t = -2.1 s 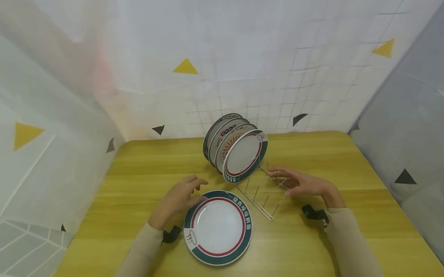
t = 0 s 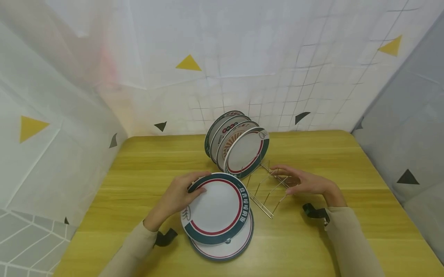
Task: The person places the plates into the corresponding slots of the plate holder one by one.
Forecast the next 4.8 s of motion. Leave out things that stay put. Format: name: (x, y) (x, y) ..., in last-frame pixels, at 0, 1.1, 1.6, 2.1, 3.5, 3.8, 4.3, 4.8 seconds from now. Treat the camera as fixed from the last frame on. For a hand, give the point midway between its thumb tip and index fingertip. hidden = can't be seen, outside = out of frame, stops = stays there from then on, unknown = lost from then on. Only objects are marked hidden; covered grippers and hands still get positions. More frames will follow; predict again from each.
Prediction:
white plate with green rim and red ring: (215, 209) (241, 140) (255, 144) (259, 154) (254, 160) stops
white plate with red Chinese characters: (223, 249) (223, 249) (223, 249) (223, 249) (223, 249) (223, 249) (222, 225) (218, 218)
left hand: (213, 183) (232, 122) (256, 125) (263, 133) (227, 163) (204, 185) (204, 208) (203, 196)

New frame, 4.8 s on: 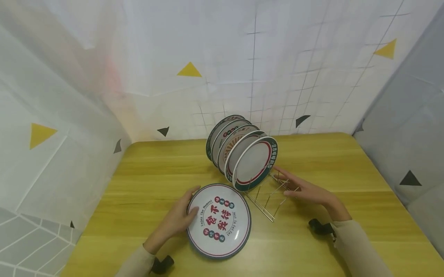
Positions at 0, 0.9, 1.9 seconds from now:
white plate with red Chinese characters: (219, 220) (210, 200) (260, 146)
left hand: (205, 198) (197, 182) (254, 131)

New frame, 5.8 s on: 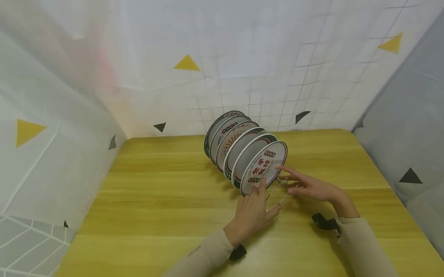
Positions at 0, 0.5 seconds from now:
metal wire plate rack: (274, 194) (264, 197)
left hand: (277, 193) (265, 197)
right hand: (288, 178) (280, 184)

